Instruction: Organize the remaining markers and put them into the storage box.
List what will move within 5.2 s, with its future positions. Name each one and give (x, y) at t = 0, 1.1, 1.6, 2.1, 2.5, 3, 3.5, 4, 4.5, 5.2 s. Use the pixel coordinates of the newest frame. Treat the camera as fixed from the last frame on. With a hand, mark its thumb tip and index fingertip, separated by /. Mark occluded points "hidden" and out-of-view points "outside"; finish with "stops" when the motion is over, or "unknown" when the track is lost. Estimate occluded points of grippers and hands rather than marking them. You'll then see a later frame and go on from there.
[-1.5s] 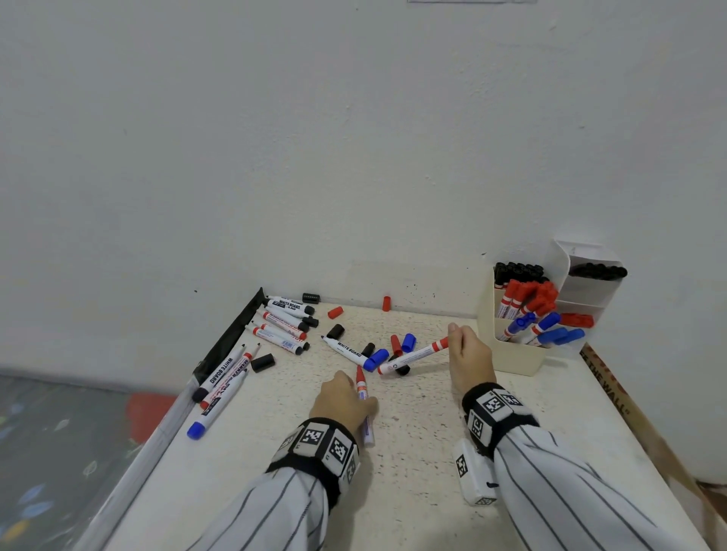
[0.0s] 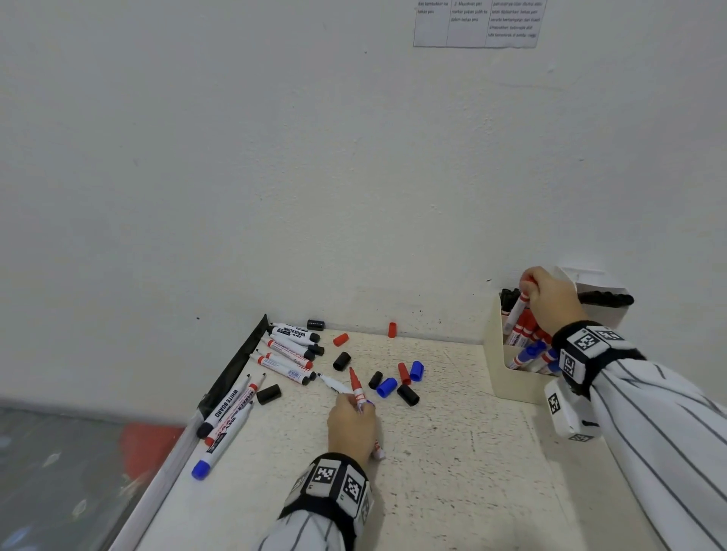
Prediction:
red whiteboard marker: (365, 409) (366, 408) (367, 411) (369, 398) (370, 396) (380, 407) (389, 400) (394, 400) (400, 391) (564, 306)
red marker cap: (403, 373) (402, 377) (411, 357) (420, 336) (425, 398) (420, 370) (423, 370) (412, 377) (417, 365) (591, 286)
blue whiteboard marker: (340, 387) (340, 387) (340, 387) (340, 387) (340, 387) (340, 387) (340, 387) (340, 387) (340, 387) (360, 382)
left hand: (366, 398)/(356, 396) (363, 395)/(356, 391) (368, 395)/(364, 394) (372, 390)/(373, 384) (373, 393)/(376, 384) (387, 401)/(389, 392) (385, 397)/(392, 386) (397, 396)/(397, 390) (406, 395)/(407, 387) (375, 398)/(365, 371)
right hand: (528, 278)/(521, 285) (400, 365)/(394, 365) (403, 373)/(400, 374) (414, 341)/(413, 326) (424, 381)/(427, 389) (424, 364)/(420, 363) (426, 367)/(420, 364) (410, 352)/(419, 377) (410, 348)/(416, 365) (585, 284)/(581, 278)

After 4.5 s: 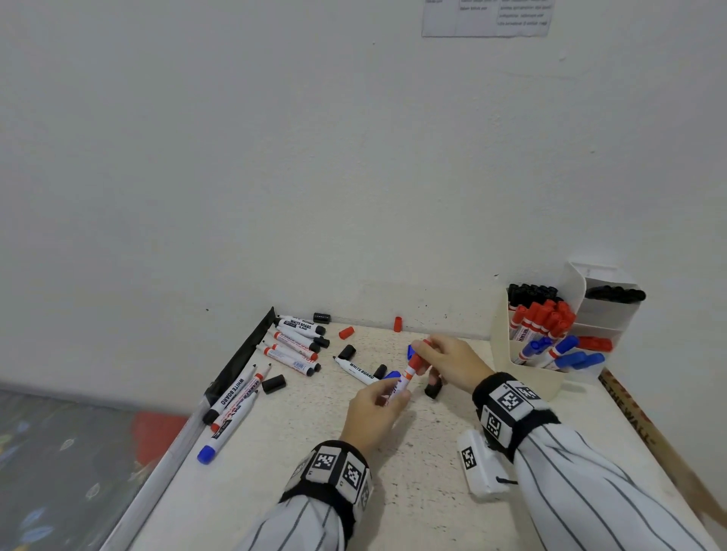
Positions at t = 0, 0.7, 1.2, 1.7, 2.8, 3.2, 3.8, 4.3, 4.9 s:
red whiteboard marker: (402, 383) (568, 299) (530, 313) (522, 320) hidden hidden hidden hidden hidden
red marker cap: (419, 357) (597, 279) (544, 297) hidden hidden hidden hidden hidden hidden
blue whiteboard marker: (359, 374) (363, 373) (365, 392) (350, 394) (323, 394) (347, 400) (365, 412) (368, 413) (389, 402)
blue marker cap: (391, 377) (391, 377) (391, 377) (391, 377) (387, 387) (384, 369) (388, 401) (389, 401) (406, 388)
left hand: (408, 386)/(409, 379) (378, 390)/(369, 364) (372, 387)/(372, 379) (356, 392)/(357, 388) (331, 389)/(328, 383) (358, 404)/(354, 385) (369, 407)/(368, 398) (376, 408)/(378, 404) (398, 386)/(402, 410)
right hand: (413, 340)/(419, 357) (592, 277)/(588, 271) (540, 297)/(536, 290) (529, 308)/(526, 310) (384, 392)/(385, 380) (382, 373)/(378, 360) (388, 402)/(380, 394) (388, 384)/(385, 397) (406, 367)/(411, 388)

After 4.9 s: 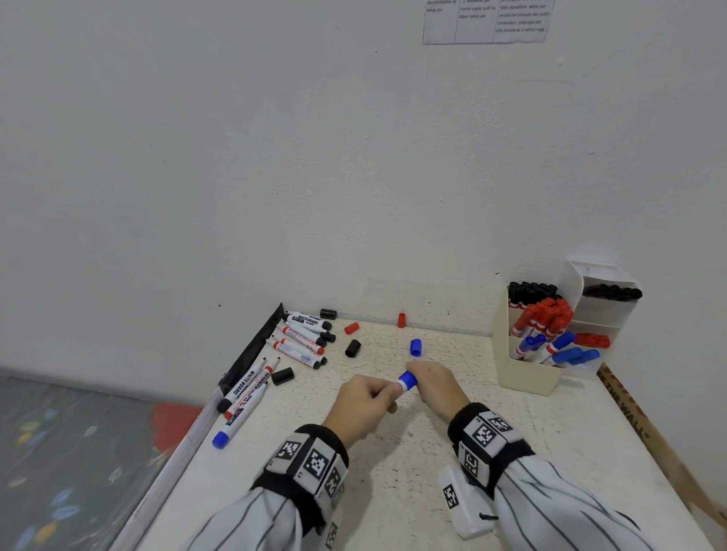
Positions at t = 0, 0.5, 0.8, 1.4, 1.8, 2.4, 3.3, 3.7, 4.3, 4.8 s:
blue whiteboard marker: (390, 393) (405, 385) (408, 379) (396, 380) (365, 366) (415, 334) (603, 330) (573, 332) hidden hidden
blue marker cap: (407, 381) (422, 365) (424, 366) (409, 364) (387, 346) (435, 318) (635, 328) (588, 334) (589, 339) hidden
blue whiteboard marker: (240, 415) (240, 415) (240, 415) (240, 415) (265, 412) (301, 407) (402, 387) (393, 382) (389, 384) (369, 381)
left hand: (399, 378)/(402, 401) (410, 360)/(421, 384) (419, 367)/(417, 397) (400, 358)/(410, 382) (273, 404)/(257, 392) (312, 391)/(293, 374) (405, 371)/(390, 359) (396, 368)/(383, 355) (391, 370)/(378, 356) (375, 371)/(362, 354)
right hand: (407, 361)/(411, 381) (421, 347)/(426, 366) (425, 349)/(434, 369) (407, 346)/(413, 368) (388, 330)/(394, 352) (433, 313)/(429, 309) (636, 331)/(632, 318) (593, 347)/(590, 334) (603, 348)/(588, 335) (551, 265)/(535, 271)

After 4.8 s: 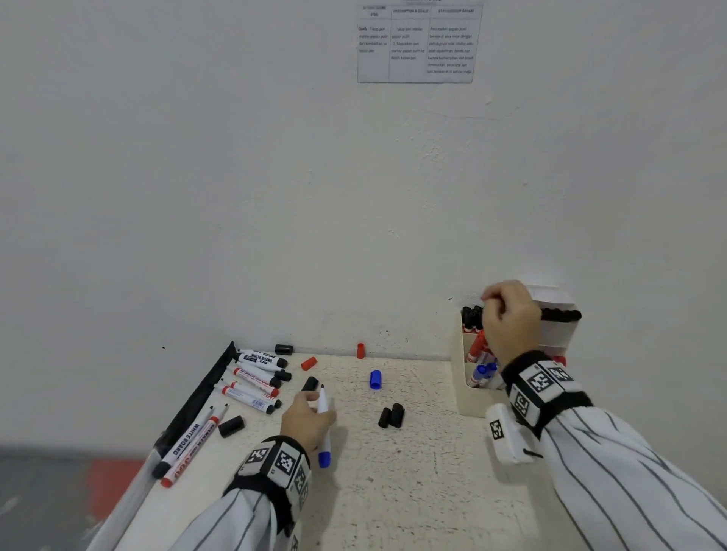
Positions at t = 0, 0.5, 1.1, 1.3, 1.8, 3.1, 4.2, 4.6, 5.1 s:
blue whiteboard marker: (324, 426) (282, 413) (291, 423) (299, 423) (329, 428) (368, 441) (387, 436) (386, 423) (385, 433)
blue marker cap: (375, 379) (373, 380) (339, 381) (338, 395) (362, 408) (394, 409) (408, 412) (407, 405) (410, 411)
left hand: (330, 413)/(317, 395) (291, 412)/(298, 398) (314, 424)/(308, 409) (320, 429)/(318, 407) (337, 435)/(340, 413) (382, 418)/(385, 411) (397, 407)/(406, 431) (399, 420)/(397, 419) (403, 409)/(400, 423)
right hand: (495, 295)/(481, 301) (367, 389)/(369, 371) (341, 381)/(340, 373) (340, 388)/(338, 385) (364, 394)/(360, 402) (398, 381)/(398, 412) (411, 389)/(413, 411) (411, 388)/(408, 407) (411, 389)/(416, 410)

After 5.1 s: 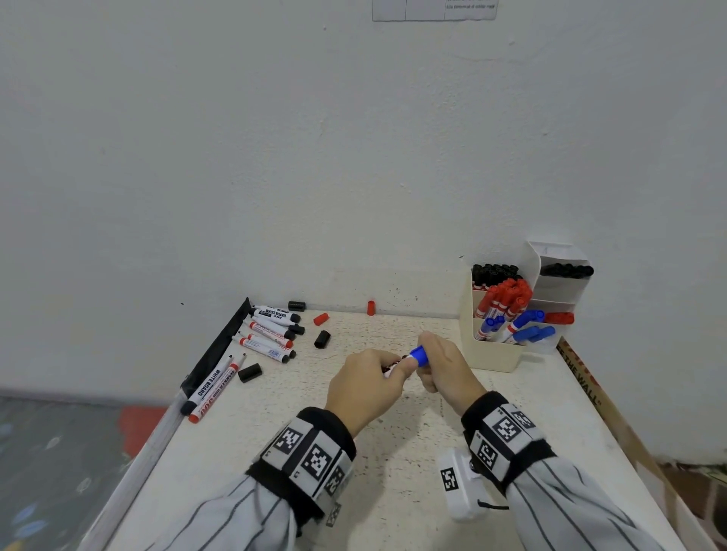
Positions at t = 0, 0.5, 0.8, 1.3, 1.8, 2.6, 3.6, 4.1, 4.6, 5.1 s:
blue whiteboard marker: (396, 367) (373, 369) (355, 344) (349, 340) (479, 289) (552, 306) (548, 306) (537, 311) (527, 314) hidden
blue marker cap: (419, 357) (395, 358) (380, 334) (371, 327) (505, 276) (578, 304) (571, 305) (555, 307) (537, 314) (540, 316)
red whiteboard marker: (217, 391) (217, 391) (217, 386) (229, 409) (306, 376) (338, 366) (343, 365) stops
left hand: (413, 353)/(409, 368) (391, 354)/(389, 372) (251, 386)/(239, 381) (233, 401)/(213, 389) (313, 369)/(291, 354) (343, 360)/(326, 346) (348, 357)/(330, 341) stops
right hand: (421, 337)/(426, 355) (396, 335)/(399, 365) (384, 317)/(385, 338) (372, 312)/(373, 325) (509, 273)/(503, 262) (581, 306)/(577, 296) (574, 306)/(575, 300) (553, 314)/(557, 303) (551, 322)/(544, 310) (551, 329)/(541, 314)

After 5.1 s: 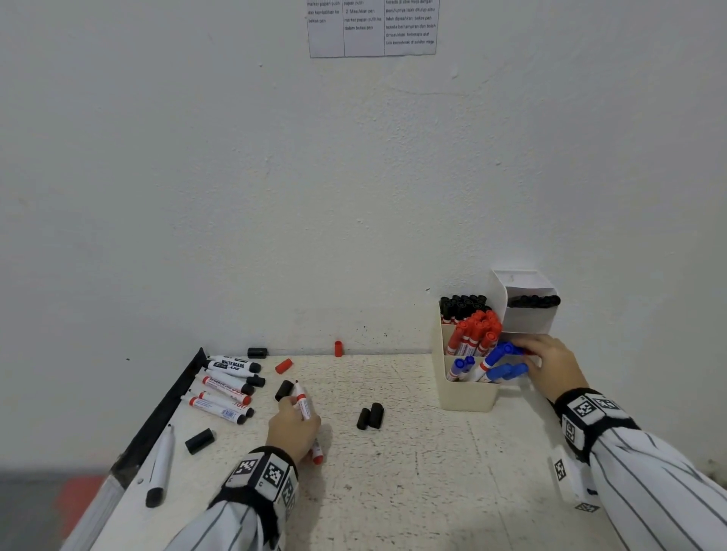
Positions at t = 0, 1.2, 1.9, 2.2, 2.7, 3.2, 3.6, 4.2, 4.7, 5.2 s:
red whiteboard marker: (308, 423) (277, 433) (253, 422) (263, 418) (269, 408) (289, 399) (299, 400) (324, 402) (335, 413) (336, 414)
red marker cap: (338, 348) (338, 348) (337, 348) (339, 347) (315, 343) (318, 365) (327, 376) (345, 383) (351, 388) (358, 391)
left hand: (313, 413)/(294, 395) (278, 418)/(270, 405) (254, 415)/(247, 400) (265, 407)/(259, 394) (275, 406)/(271, 392) (285, 414)/(291, 388) (308, 394)/(307, 385) (325, 397)/(331, 409) (333, 393)/(344, 419) (347, 409)/(347, 425)
right hand: (525, 361)/(514, 346) (529, 317)/(516, 317) (338, 366)/(331, 350) (333, 365)/(329, 348) (309, 345)/(302, 342) (313, 369)/(307, 363) (315, 358)/(337, 376) (339, 361)/(349, 389) (345, 365)/(353, 394) (355, 365)/(366, 399)

